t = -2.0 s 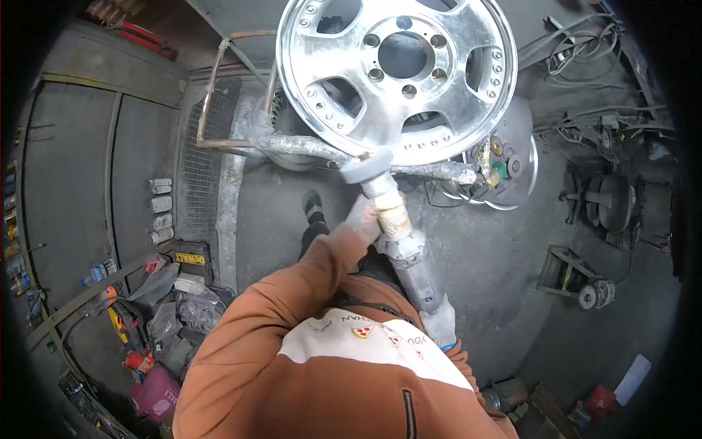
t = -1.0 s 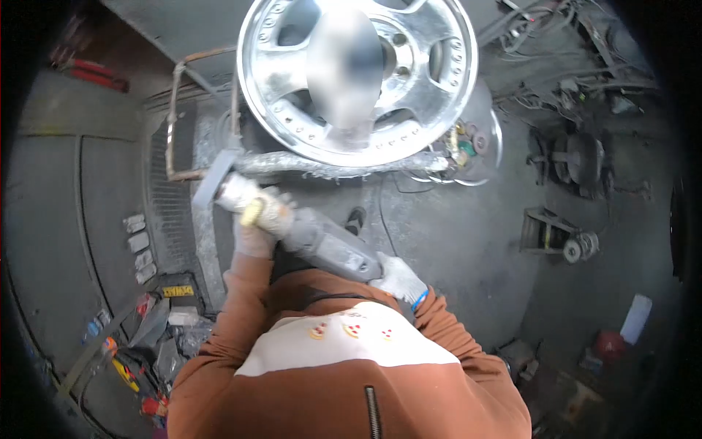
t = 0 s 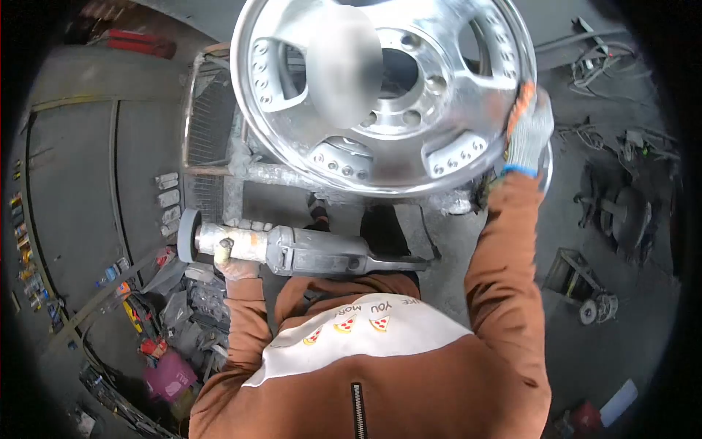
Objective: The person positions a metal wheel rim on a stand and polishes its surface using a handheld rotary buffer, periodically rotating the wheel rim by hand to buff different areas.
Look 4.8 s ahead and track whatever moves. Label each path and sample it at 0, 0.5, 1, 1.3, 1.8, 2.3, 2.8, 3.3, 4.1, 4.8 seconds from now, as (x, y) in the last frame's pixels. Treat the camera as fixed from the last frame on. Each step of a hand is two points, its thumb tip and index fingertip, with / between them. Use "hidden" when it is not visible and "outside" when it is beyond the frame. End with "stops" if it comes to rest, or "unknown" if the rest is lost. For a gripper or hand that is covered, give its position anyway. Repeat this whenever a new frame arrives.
gray handheld rotary buffer: (287, 250) (285, 261) (386, 283) (443, 292) (432, 289) (400, 294) (443, 295) (421, 296) (393, 295) (417, 295)
left hand: (221, 245)/(235, 221) (230, 242)/(241, 217) (378, 259)/(380, 246) (447, 251)/(446, 241) (435, 248)/(435, 243) (400, 251)/(400, 245) (448, 241)/(450, 235) (416, 236)/(422, 238) (385, 229)/(398, 235) (410, 239)/(419, 241)
right hand: (529, 85)/(520, 85) (360, 305)/(368, 277) (396, 330)/(400, 315) (436, 365)/(444, 352) (428, 360)/(437, 351) (400, 365)/(411, 357) (436, 377)/(447, 366) (419, 389)/(434, 380) (392, 400)/(415, 386) (416, 385)/(434, 373)

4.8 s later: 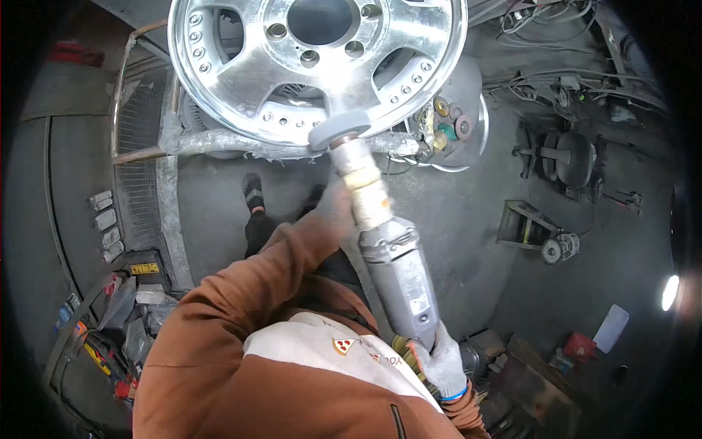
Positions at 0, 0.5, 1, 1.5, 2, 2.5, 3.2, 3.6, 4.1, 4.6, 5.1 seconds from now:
gray handheld rotary buffer: (386, 238) (416, 231) (356, 240) (397, 232) (343, 233) (357, 233) (368, 235) (310, 224) (362, 235) (308, 217) (367, 231)
left hand: (365, 175)/(375, 177) (406, 169)/(406, 170) (331, 190)/(339, 178) (384, 183)/(388, 174) (319, 184)/(326, 173) (340, 194)/(340, 180) (359, 200)/(361, 186) (278, 172)/(289, 161) (348, 199)/(347, 187) (270, 174)/(280, 155) (344, 200)/(347, 176)
right hand: (413, 344)/(429, 326) (432, 324)/(442, 310) (393, 314)/(402, 287) (419, 302)/(428, 288) (380, 299)/(387, 280) (384, 292)/(390, 277) (385, 291)/(393, 279) (344, 275)/(349, 257) (382, 284)/(390, 267) (347, 265)/(355, 240) (394, 275)/(403, 256)

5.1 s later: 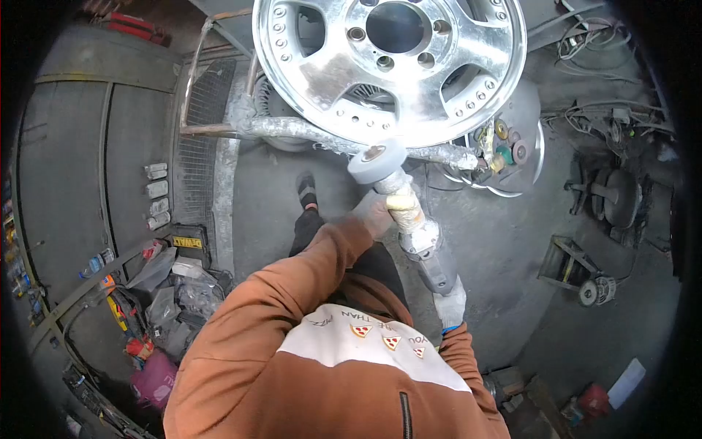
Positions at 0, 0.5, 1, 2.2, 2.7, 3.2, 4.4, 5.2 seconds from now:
gray handheld rotary buffer: (419, 237) (378, 221) (406, 248) (322, 232) (348, 242) (363, 247) (345, 213) (300, 198)
left hand: (404, 200)/(409, 180) (345, 172)/(359, 158) (410, 190)/(410, 186) (323, 158)/(338, 161) (361, 173)/(371, 178) (374, 185)/(381, 181) (319, 155)/(334, 147) (223, 178)/(240, 159)
right hand: (436, 287)/(448, 270) (405, 283)/(414, 263) (405, 340)/(421, 325) (313, 340)/(340, 324) (326, 345)/(352, 332) (347, 332)/(374, 315) (378, 288)/(399, 263) (490, 91)/(492, 97)

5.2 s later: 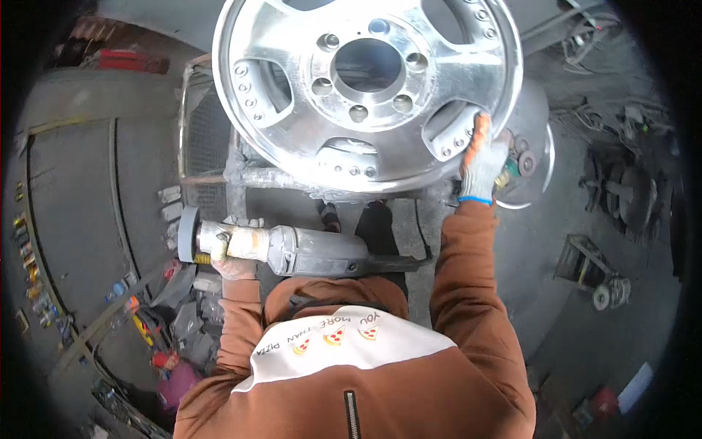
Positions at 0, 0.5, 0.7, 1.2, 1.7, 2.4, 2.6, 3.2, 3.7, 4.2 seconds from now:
gray handheld rotary buffer: (291, 250) (299, 248) (295, 251) (296, 247) (387, 281) (402, 278) (382, 274) (418, 283) (394, 289) (359, 281)
left hand: (220, 240)/(234, 218) (228, 252)/(239, 231) (228, 250)/(238, 231) (238, 224)/(248, 205) (369, 238)/(370, 231) (385, 226)/(391, 220) (352, 220)/(366, 216) (407, 222)/(416, 219) (384, 224)/(399, 226) (336, 226)/(351, 221)
right hand: (483, 118)/(487, 121) outside outside (350, 289)/(360, 252) (401, 340)/(407, 328) (428, 339)/(431, 332) (413, 337)/(418, 332) (434, 354)/(439, 348) (406, 367)/(414, 359) (382, 345)/(394, 339)

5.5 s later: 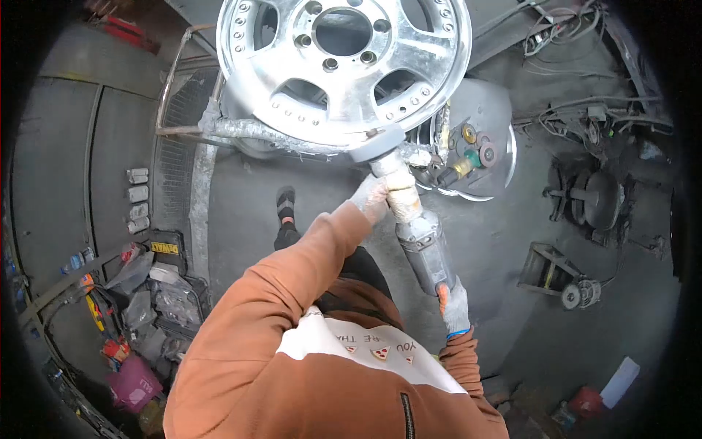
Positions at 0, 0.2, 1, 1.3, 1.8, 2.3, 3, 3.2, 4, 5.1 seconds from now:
gray handheld rotary buffer: (417, 228) (403, 227) (430, 220) (379, 220) (388, 227) (371, 226) (245, 209) (251, 198) (250, 190) (383, 234)
left hand: (404, 179)/(407, 172) (383, 180)/(387, 169) (408, 182)/(409, 167) (344, 180)/(352, 163) (357, 182)/(367, 168) (341, 181)/(347, 169) (204, 179)/(216, 161) (197, 165)/(214, 156) (191, 188)/(200, 167) (368, 169)/(374, 167)
right hand: (438, 284)/(449, 276) (431, 278)/(446, 268) (463, 262)/(465, 259) (413, 265)/(433, 248) (419, 270)/(435, 260) (404, 273)/(418, 264) (437, 160)/(429, 159) (451, 100)/(454, 108) (443, 4)/outside (400, 314)/(413, 284)

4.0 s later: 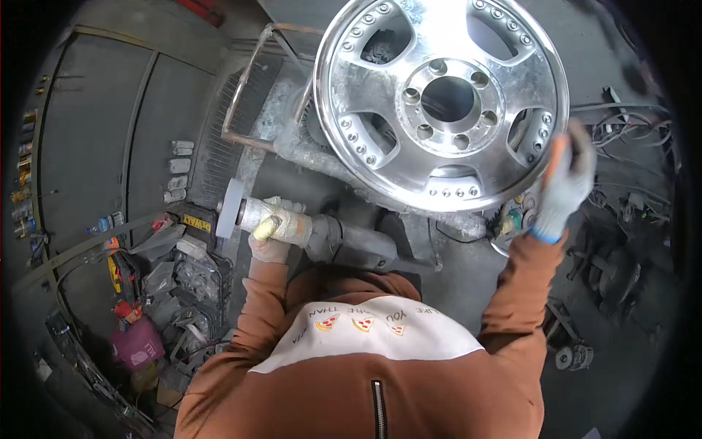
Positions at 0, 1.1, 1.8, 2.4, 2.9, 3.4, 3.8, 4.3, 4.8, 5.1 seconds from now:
gray handheld rotary buffer: (326, 238) (430, 297) (428, 296) (455, 302) (464, 300) (417, 285) (462, 294) (442, 290) (434, 290) (445, 291)
left hand: (267, 224)/(276, 199) (437, 247)/(442, 243) (428, 238)/(434, 239) (464, 242)/(468, 247) (474, 242)/(479, 245) (417, 237)/(422, 233) (472, 252)/(475, 245) (448, 248)/(450, 242) (428, 248)/(435, 240) (443, 253)/(446, 244)
right hand: (560, 134)/(570, 124) (422, 357)/(439, 335) (422, 372)/(446, 350) (436, 384)/(459, 364) (445, 378)/(469, 359) (422, 351)/(439, 332) (453, 355)/(470, 338) (443, 347)/(458, 329) (444, 341)/(459, 321) (451, 345)/(465, 325)

